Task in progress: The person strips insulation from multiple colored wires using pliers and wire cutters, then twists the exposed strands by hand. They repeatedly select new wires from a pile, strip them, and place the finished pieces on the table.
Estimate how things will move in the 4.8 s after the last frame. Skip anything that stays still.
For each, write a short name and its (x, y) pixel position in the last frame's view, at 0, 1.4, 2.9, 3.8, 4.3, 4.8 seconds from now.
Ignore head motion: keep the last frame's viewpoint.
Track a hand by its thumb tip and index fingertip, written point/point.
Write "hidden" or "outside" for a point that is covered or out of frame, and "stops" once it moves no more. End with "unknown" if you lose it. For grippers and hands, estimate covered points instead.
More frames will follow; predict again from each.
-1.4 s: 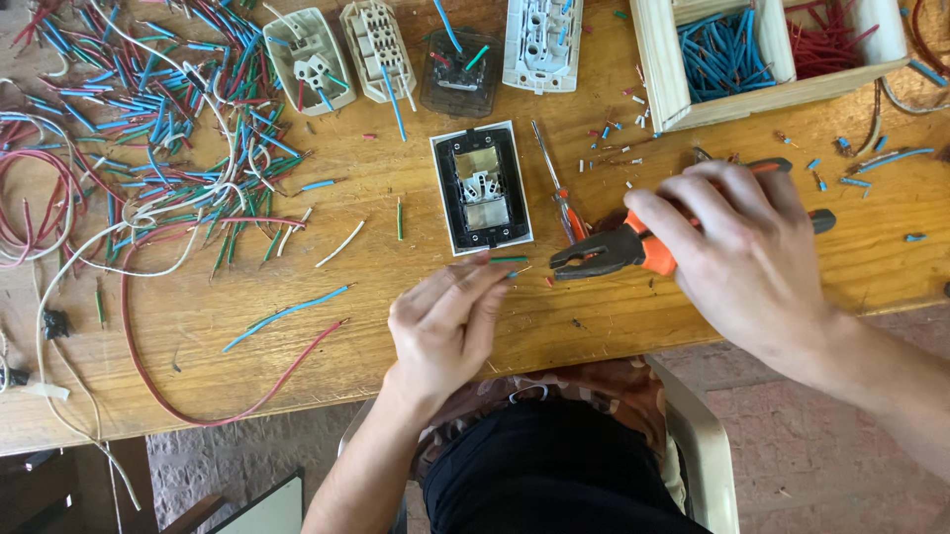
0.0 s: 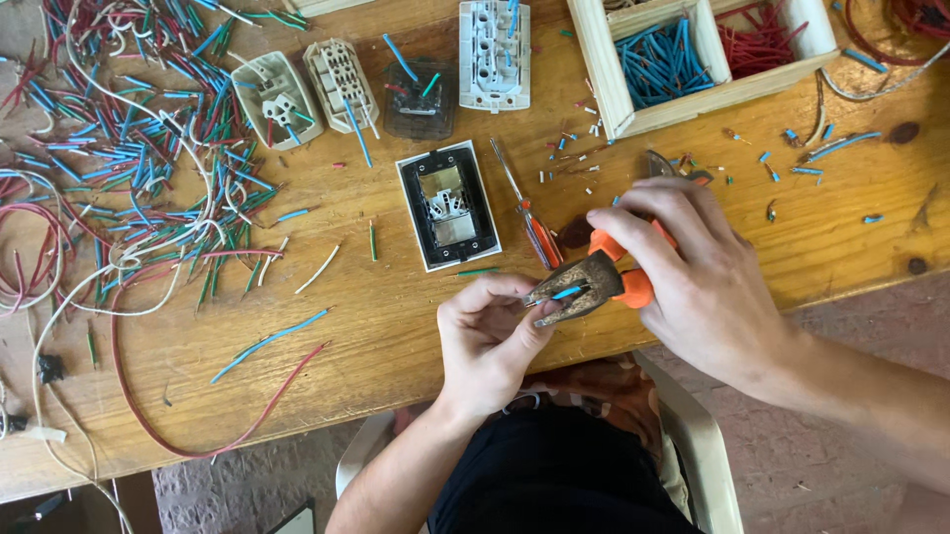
orange and grey combination pliers: (631, 267) (618, 265) (638, 248) (736, 174) (767, 200) (767, 197)
short blue wire piece: (561, 295) (560, 285) (564, 273) (584, 268) (622, 263) (612, 266)
left hand: (553, 313)/(538, 297) (557, 302)/(554, 296) (581, 279)/(599, 286) (581, 265)/(592, 257) (615, 261)/(614, 261) (601, 268)/(597, 262)
right hand: (653, 266)/(599, 214) (637, 276)/(592, 209) (625, 241)/(635, 232) (698, 202)/(722, 150) (739, 228)/(785, 176) (694, 260)/(711, 235)

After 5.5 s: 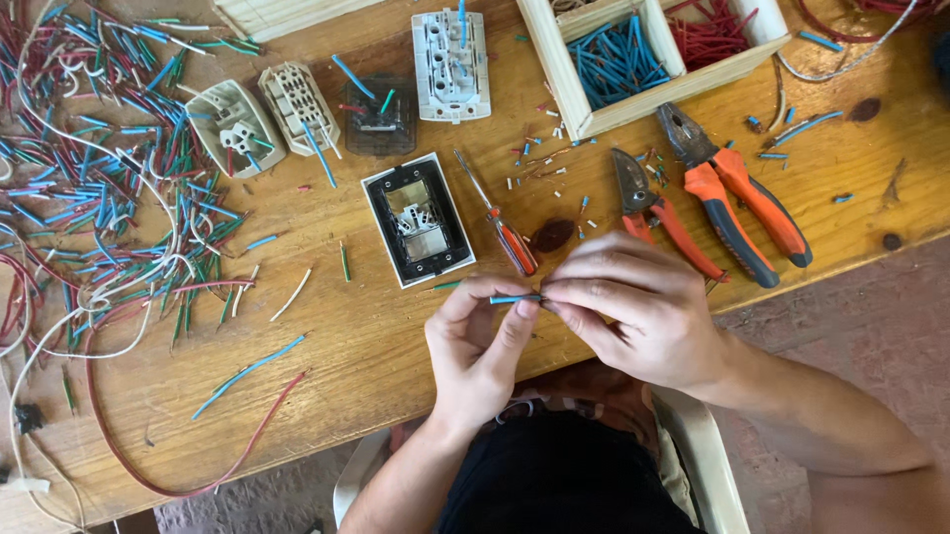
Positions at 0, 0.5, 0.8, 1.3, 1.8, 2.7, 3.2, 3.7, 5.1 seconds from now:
orange-handled pruning shears: (656, 218) (656, 218) (656, 218) (656, 218) (672, 254) (653, 211) (664, 194) (624, 313) (617, 313)
short blue wire piece: (512, 300) (493, 311) (491, 307) (512, 297) (531, 273) (557, 282) (539, 285) (526, 288) (521, 284)
left hand: (527, 307)/(520, 292) (510, 309)/(500, 317) (501, 302)/(496, 316) (521, 291)/(519, 305) (546, 275)/(547, 274) (572, 283)/(574, 273) (550, 284)/(553, 278) (538, 290)/(530, 287) (538, 285)/(530, 279)
right hand: (550, 299)/(546, 293) (530, 301)/(526, 294) (540, 301)/(532, 288) (605, 250)/(632, 212) (658, 286)/(672, 239) (635, 190)/(595, 215) (652, 172)/(615, 179) (581, 308)/(591, 282) (585, 305)/(587, 283)

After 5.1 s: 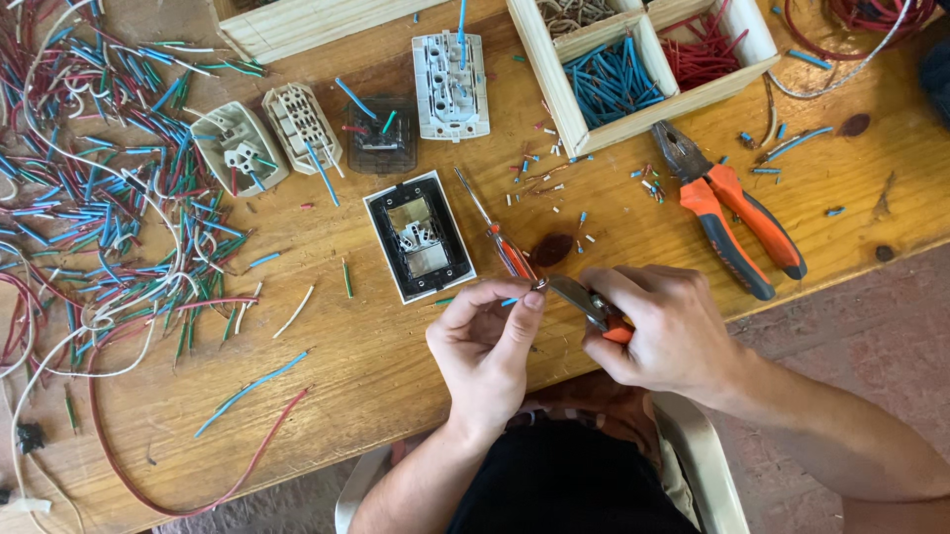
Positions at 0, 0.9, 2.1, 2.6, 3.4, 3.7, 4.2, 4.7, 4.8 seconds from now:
orange-handled pruning shears: (616, 325) (616, 320) (606, 306) (606, 301) (612, 308) stops
left hand: (538, 298)/(530, 292) (543, 303)/(545, 290) (543, 299)/(541, 287) (535, 288)/(537, 279) (527, 288)/(530, 282) stops
right hand: (584, 317)/(586, 295) (582, 305)/(585, 285) (565, 289)/(590, 272) (578, 284)/(590, 268) (576, 307)/(586, 276) (579, 306)/(589, 286) stops

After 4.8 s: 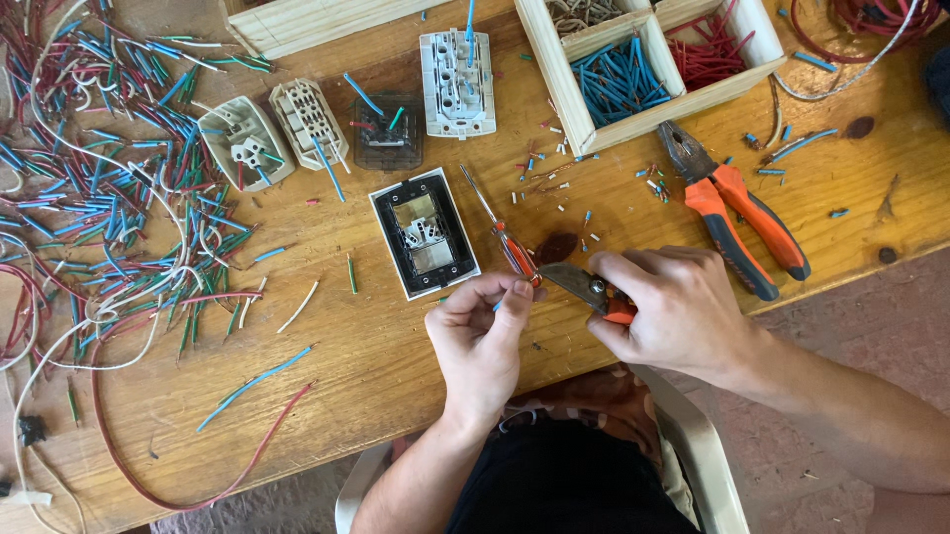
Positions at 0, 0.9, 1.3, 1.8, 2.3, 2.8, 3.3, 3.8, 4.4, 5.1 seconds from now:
orange-handled pruning shears: (617, 306) (676, 199) (632, 220) (627, 236) (610, 243) stops
short blue wire piece: (509, 297) (543, 276) (530, 270) (531, 269) (536, 292) (544, 303) (545, 300) (519, 301) (524, 311) (523, 309)
left hand: (526, 283)/(530, 280) (545, 269)/(560, 271) (528, 263)/(544, 257) (526, 266)/(540, 271) (539, 292)/(551, 290) (543, 306)/(554, 303) (544, 302)/(548, 294) (524, 300)/(523, 286) (523, 315)/(528, 303) (516, 311)/(521, 302)
right hand: (590, 301)/(598, 280) (632, 213)/(620, 197) (609, 229)/(589, 216) (607, 246)/(577, 230) (598, 251)/(609, 211) (568, 305)/(557, 293) (569, 291)/(573, 284) (557, 294)/(573, 283) (539, 302)/(537, 293) (543, 295)/(541, 291)

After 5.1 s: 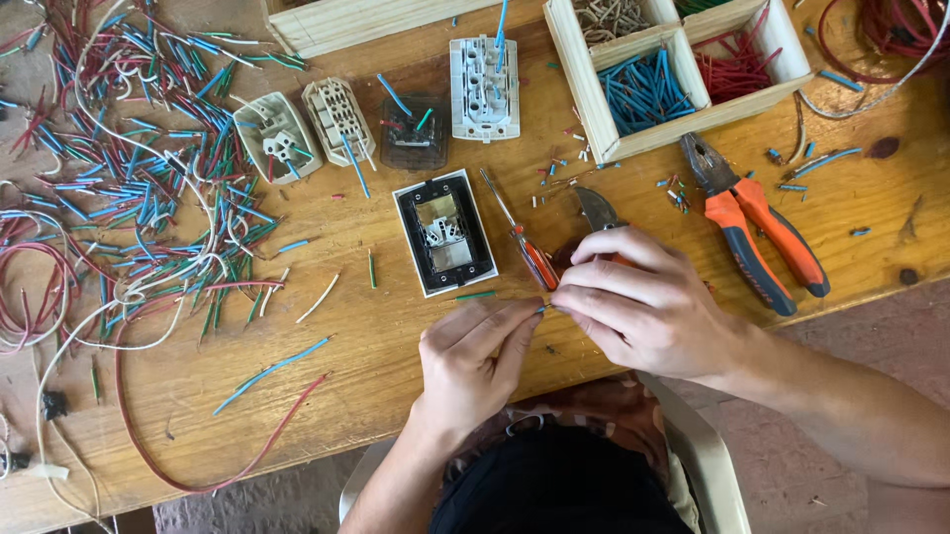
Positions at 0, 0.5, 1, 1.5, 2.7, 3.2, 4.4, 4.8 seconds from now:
short blue wire piece: (540, 311) (537, 316) (530, 311) (524, 316) (481, 312) (480, 319) (456, 319) (451, 327)
left hand: (533, 314)/(538, 305) (536, 318)/(538, 313) (530, 323)/(532, 314) (521, 323)/(524, 313) (485, 326)/(481, 317) (475, 337)/(477, 328) (448, 338)/(444, 339) (449, 346)/(438, 346)
right hand: (562, 298)/(560, 294) (549, 316)/(548, 302) (548, 305)/(548, 304) (540, 306)/(539, 306) (490, 291)/(485, 296) (483, 287)/(481, 301) (469, 302)/(456, 305) (473, 305)/(467, 303)

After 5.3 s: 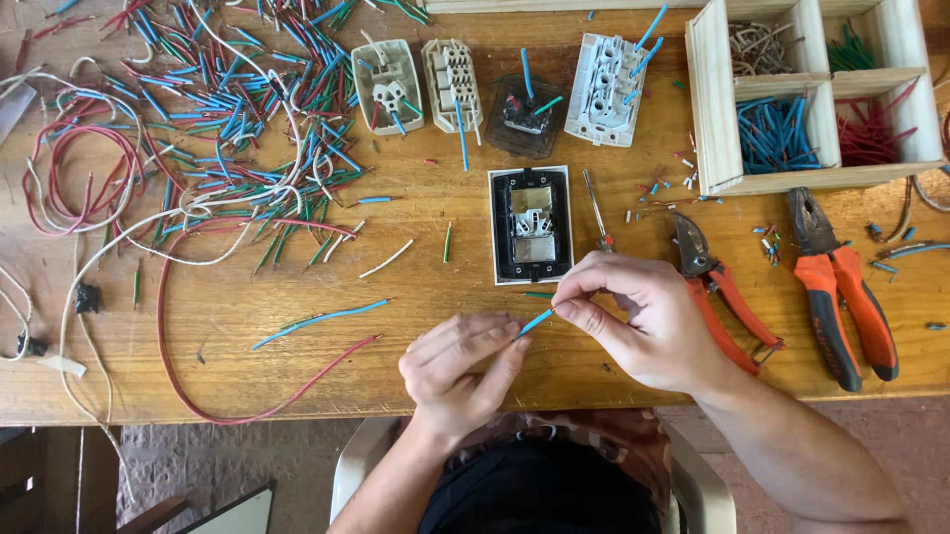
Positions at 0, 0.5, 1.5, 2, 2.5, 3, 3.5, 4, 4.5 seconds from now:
short blue wire piece: (536, 320) (543, 321) (564, 295) (537, 301) stops
left hand: (526, 337)/(515, 334) (532, 333)/(537, 327) (520, 323)/(525, 318) (499, 309)/(495, 299) (512, 311)/(505, 301) (509, 310)/(510, 302) (485, 316)/(488, 309) (459, 370)/(450, 355) (363, 382)/(350, 367)
right hand: (556, 306)/(555, 305) (570, 298)/(558, 309) (554, 317)/(557, 275) (551, 306)/(541, 309) (560, 302)/(552, 305) (557, 298)/(550, 301) (557, 312)/(547, 309) (487, 338)/(477, 334) (451, 349)/(439, 353)

